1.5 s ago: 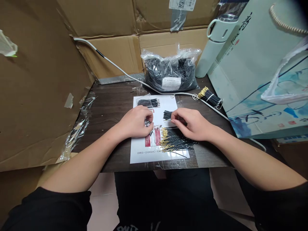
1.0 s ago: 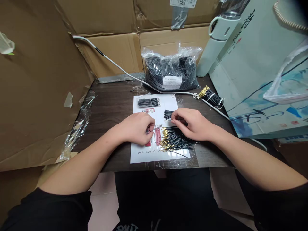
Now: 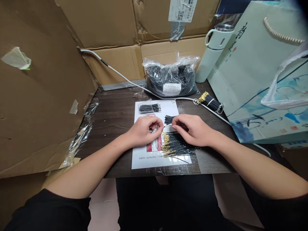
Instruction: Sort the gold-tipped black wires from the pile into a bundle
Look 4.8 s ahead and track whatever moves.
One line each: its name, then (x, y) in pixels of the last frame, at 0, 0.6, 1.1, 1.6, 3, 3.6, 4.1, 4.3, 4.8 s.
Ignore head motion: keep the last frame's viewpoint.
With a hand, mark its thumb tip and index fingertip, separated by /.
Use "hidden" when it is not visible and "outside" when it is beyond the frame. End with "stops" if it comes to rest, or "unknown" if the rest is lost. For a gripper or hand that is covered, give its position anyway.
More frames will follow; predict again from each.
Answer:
gold-tipped black wire: (171, 125) (169, 125) (169, 124) (170, 125) (174, 118) hidden hidden hidden hidden
left hand: (161, 129)/(162, 130) (163, 128)/(164, 128) (166, 126)/(165, 124) (167, 128)/(165, 124) (153, 129)/(152, 131) (157, 131)/(157, 130) (159, 129)/(158, 132) stops
right hand: (175, 127)/(175, 128) (175, 127)/(174, 128) (175, 126)/(174, 127) (174, 127)/(173, 128) (176, 118)/(176, 118) (174, 132)/(173, 133) (173, 132)/(174, 132) (173, 131)/(174, 132) (172, 131)/(175, 134)

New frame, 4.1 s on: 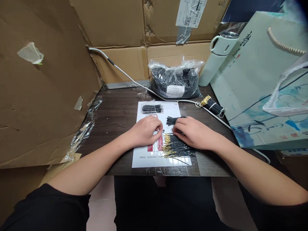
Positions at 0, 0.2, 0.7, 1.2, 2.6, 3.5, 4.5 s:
left hand: (161, 130)/(160, 132) (161, 130)/(161, 132) (162, 130)/(161, 133) (163, 129)/(163, 131) (164, 128)/(164, 129) (166, 129)/(167, 129) (167, 130)/(169, 126)
right hand: (174, 133)/(175, 133) (174, 132)/(176, 134) (174, 132)/(177, 135) (175, 132)/(177, 134) (179, 130)/(179, 131) (178, 126)/(176, 129) (176, 127)/(175, 129)

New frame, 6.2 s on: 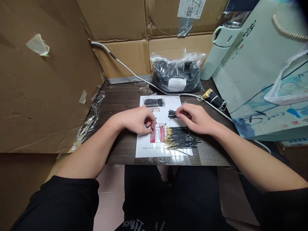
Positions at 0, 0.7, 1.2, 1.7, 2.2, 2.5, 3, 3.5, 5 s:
left hand: (149, 131)/(153, 131) (157, 129)/(158, 130) (168, 116)/(168, 117) (168, 117)/(168, 118) (169, 119)/(171, 120) (170, 120)/(170, 117) (167, 120)/(168, 115) (158, 124)/(158, 123) (164, 122)/(164, 123)
right hand: (180, 116)/(179, 117) (180, 117)/(179, 118) (179, 115)/(177, 117) (179, 117)/(177, 118) (177, 118)/(174, 120) (177, 118)/(175, 119) (178, 117)/(176, 119) (179, 111)/(177, 113) (178, 126)/(178, 128)

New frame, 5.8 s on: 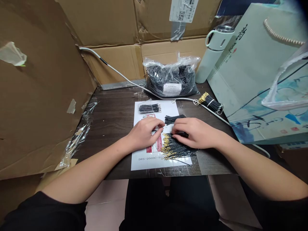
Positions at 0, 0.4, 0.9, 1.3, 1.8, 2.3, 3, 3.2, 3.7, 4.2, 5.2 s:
right hand: (175, 136)/(174, 136) (175, 138)/(175, 139) (176, 136)/(176, 138) (175, 135)/(175, 137) (177, 130)/(177, 132) (177, 130)/(177, 131) (175, 129)/(173, 131) stops

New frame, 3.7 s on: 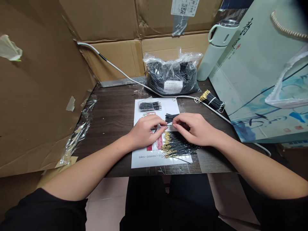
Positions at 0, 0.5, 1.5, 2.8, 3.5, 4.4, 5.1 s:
left hand: (166, 128)/(167, 127) (166, 128)/(166, 127) (165, 128)/(166, 127) (164, 126)/(165, 127) (142, 134)/(145, 136) (162, 129)/(161, 129) (166, 125)/(163, 124)

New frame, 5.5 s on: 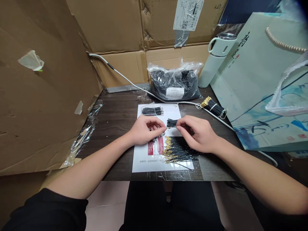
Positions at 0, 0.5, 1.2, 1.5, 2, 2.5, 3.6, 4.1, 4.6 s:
left hand: (167, 130)/(165, 130) (166, 129)/(165, 129) (166, 131)/(167, 132) (167, 132)/(168, 132) (167, 131)/(167, 132) (167, 133)/(167, 129) (157, 133)/(156, 134) (160, 132)/(160, 132) (163, 130)/(166, 129)
right hand: (180, 129)/(179, 130) (180, 130)/(178, 130) (177, 129)/(177, 132) (177, 129)/(176, 132) (176, 130)/(176, 132) (177, 129)/(177, 131) (179, 122)/(179, 122) (176, 138)/(176, 138) (176, 137)/(177, 139)

